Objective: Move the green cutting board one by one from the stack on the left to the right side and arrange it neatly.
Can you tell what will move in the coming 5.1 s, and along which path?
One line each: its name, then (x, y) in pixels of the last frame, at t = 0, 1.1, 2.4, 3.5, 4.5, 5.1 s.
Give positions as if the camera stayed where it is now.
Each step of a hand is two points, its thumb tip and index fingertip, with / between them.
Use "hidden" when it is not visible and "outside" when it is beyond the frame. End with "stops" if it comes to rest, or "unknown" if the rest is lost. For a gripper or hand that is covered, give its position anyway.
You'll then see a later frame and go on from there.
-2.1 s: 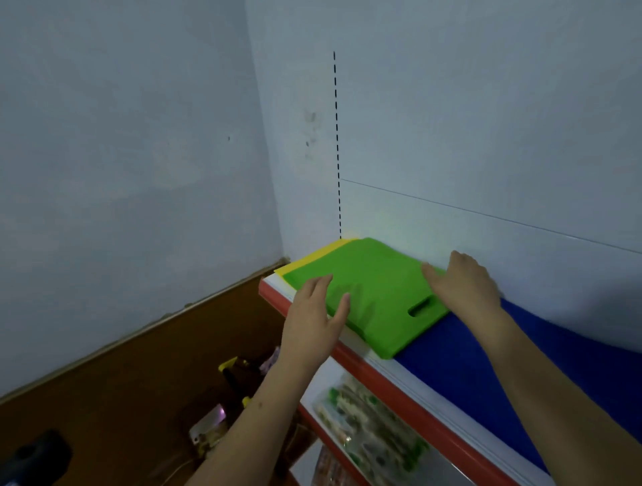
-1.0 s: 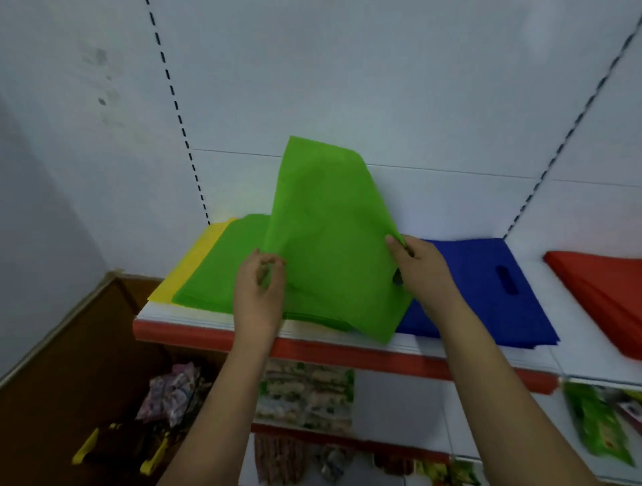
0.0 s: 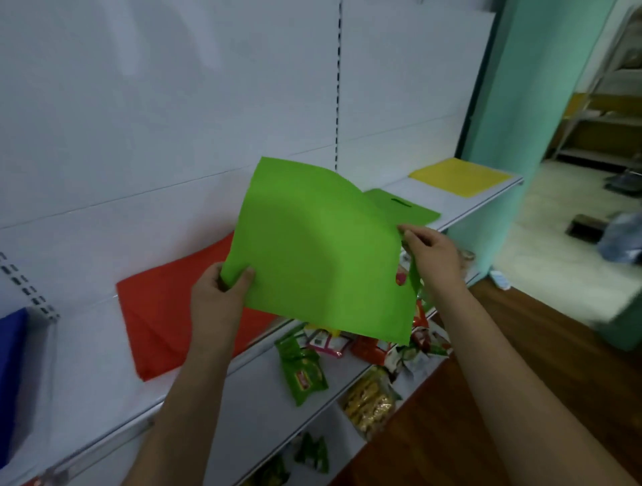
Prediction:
green non-woven bag: (321, 253) (373, 224) (319, 219) stops
green non-woven bag: outside outside outside outside outside (248, 372)
left hand: (251, 270)/(247, 271) (356, 235)/(342, 221) (162, 299)/(119, 292) unknown
right hand: (407, 232)/(400, 225) (392, 184)/(390, 186) (100, 206)/(97, 188) outside outside (378, 380)/(368, 403)

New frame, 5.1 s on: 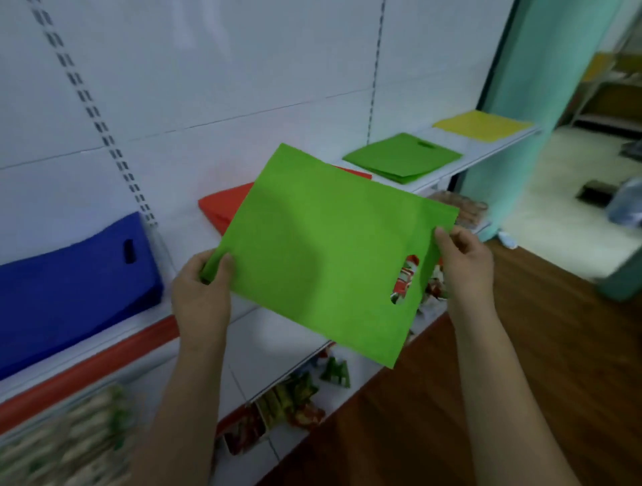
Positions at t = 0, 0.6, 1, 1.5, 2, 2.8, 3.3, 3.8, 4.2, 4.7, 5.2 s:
green non-woven bag: (326, 251) (436, 177) (437, 143) (408, 157) (413, 155) hidden hidden hidden hidden hidden (371, 150)
green non-woven bag: outside outside outside outside outside outside outside outside outside outside (3, 267)
left hand: (227, 256)/(227, 252) (373, 177)/(377, 175) (397, 153)/(394, 144) (407, 172)/(385, 169) (424, 176)/(395, 163) (313, 186)/(275, 178) (65, 327)/outside outside outside outside outside
right hand: (437, 229)/(430, 245) (500, 171)/(494, 178) (474, 126)/(472, 122) (411, 148)/(414, 138) (417, 145)/(420, 144) (265, 130)/(252, 117) (13, 212)/(17, 189) outside outside outside (100, 222)/(99, 241)

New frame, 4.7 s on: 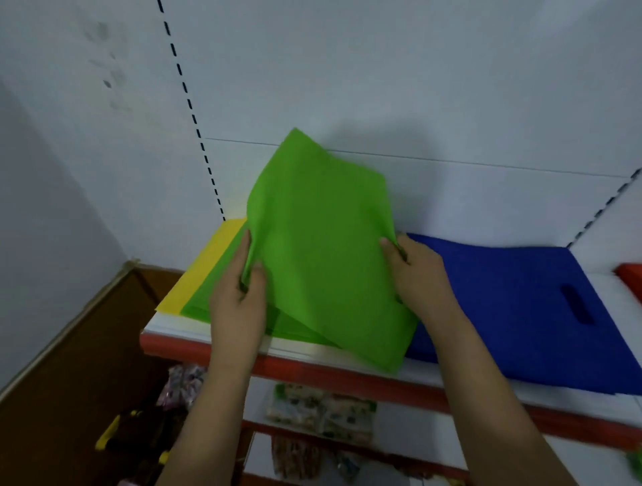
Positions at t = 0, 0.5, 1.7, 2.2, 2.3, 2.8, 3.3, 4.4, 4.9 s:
green non-woven bag: (323, 251) (570, 304) outside outside outside outside stops
green non-woven bag: (209, 293) (209, 293) (209, 293) (209, 293) (209, 293) (209, 293) (209, 293) (209, 293) (308, 273)
left hand: (260, 264)/(246, 228) (439, 289)/(440, 278) outside outside outside outside outside (296, 310)/(273, 293) (264, 295)/(257, 288)
right hand: (382, 242)/(380, 263) outside outside outside outside outside outside (370, 237)/(383, 233) (356, 254)/(358, 254)

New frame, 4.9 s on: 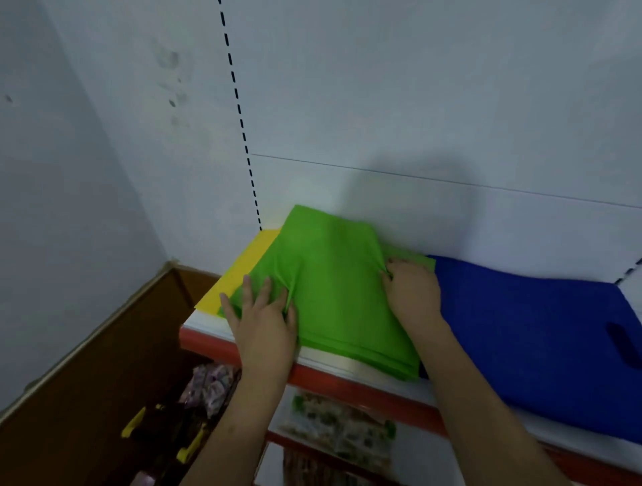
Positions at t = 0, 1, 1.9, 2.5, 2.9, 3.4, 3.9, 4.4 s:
green non-woven bag: (336, 286) outside hidden outside outside outside stops
left hand: (292, 303)/(286, 296) (625, 426)/outside outside outside outside outside outside outside
right hand: (384, 271)/(386, 271) outside unknown

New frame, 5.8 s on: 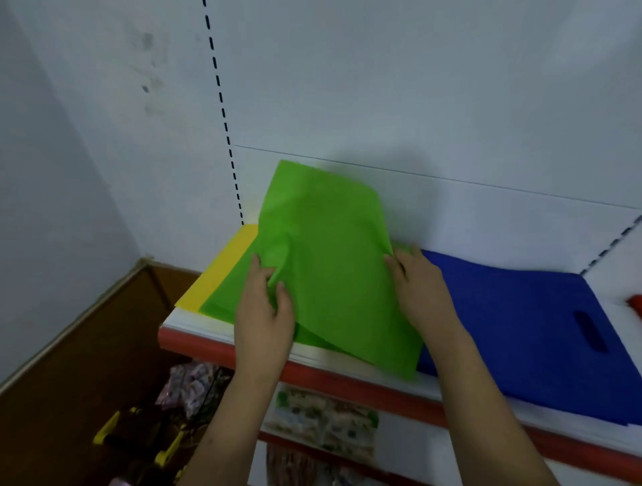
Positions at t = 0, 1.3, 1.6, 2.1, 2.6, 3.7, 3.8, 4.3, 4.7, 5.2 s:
green non-woven bag: (333, 263) outside outside outside outside stops
green non-woven bag: (227, 293) (227, 293) (227, 293) (227, 293) (227, 293) (227, 293) (227, 293) (227, 293) (314, 291) (322, 290)
left hand: (281, 286)/(284, 275) outside outside outside outside outside outside (321, 349)/(273, 327) (272, 296)/(237, 272) (270, 302)/(268, 291)

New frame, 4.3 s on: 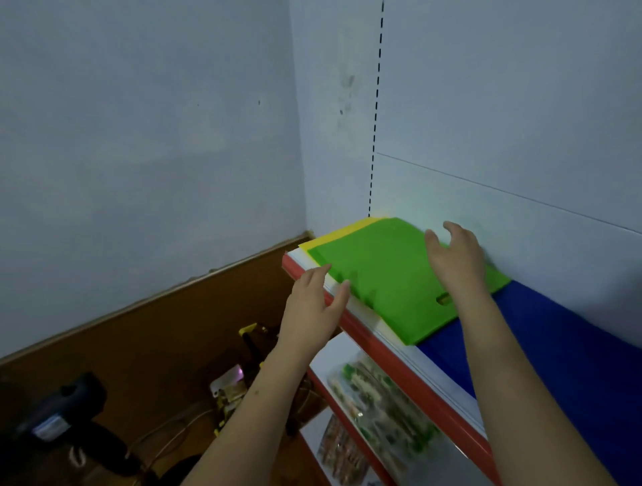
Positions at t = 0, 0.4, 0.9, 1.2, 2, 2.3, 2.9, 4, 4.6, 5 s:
green non-woven bag: (396, 273) (384, 269) (390, 270) (394, 250) hidden hidden hidden hidden hidden hidden
left hand: (347, 282)/(330, 261) (348, 255)/(337, 236) (346, 260)/(352, 257) (348, 244)/(357, 221) outside unknown
right hand: (429, 232)/(445, 226) (434, 267)/(469, 269) (443, 272)/(446, 272) (477, 258)/(463, 252) unknown

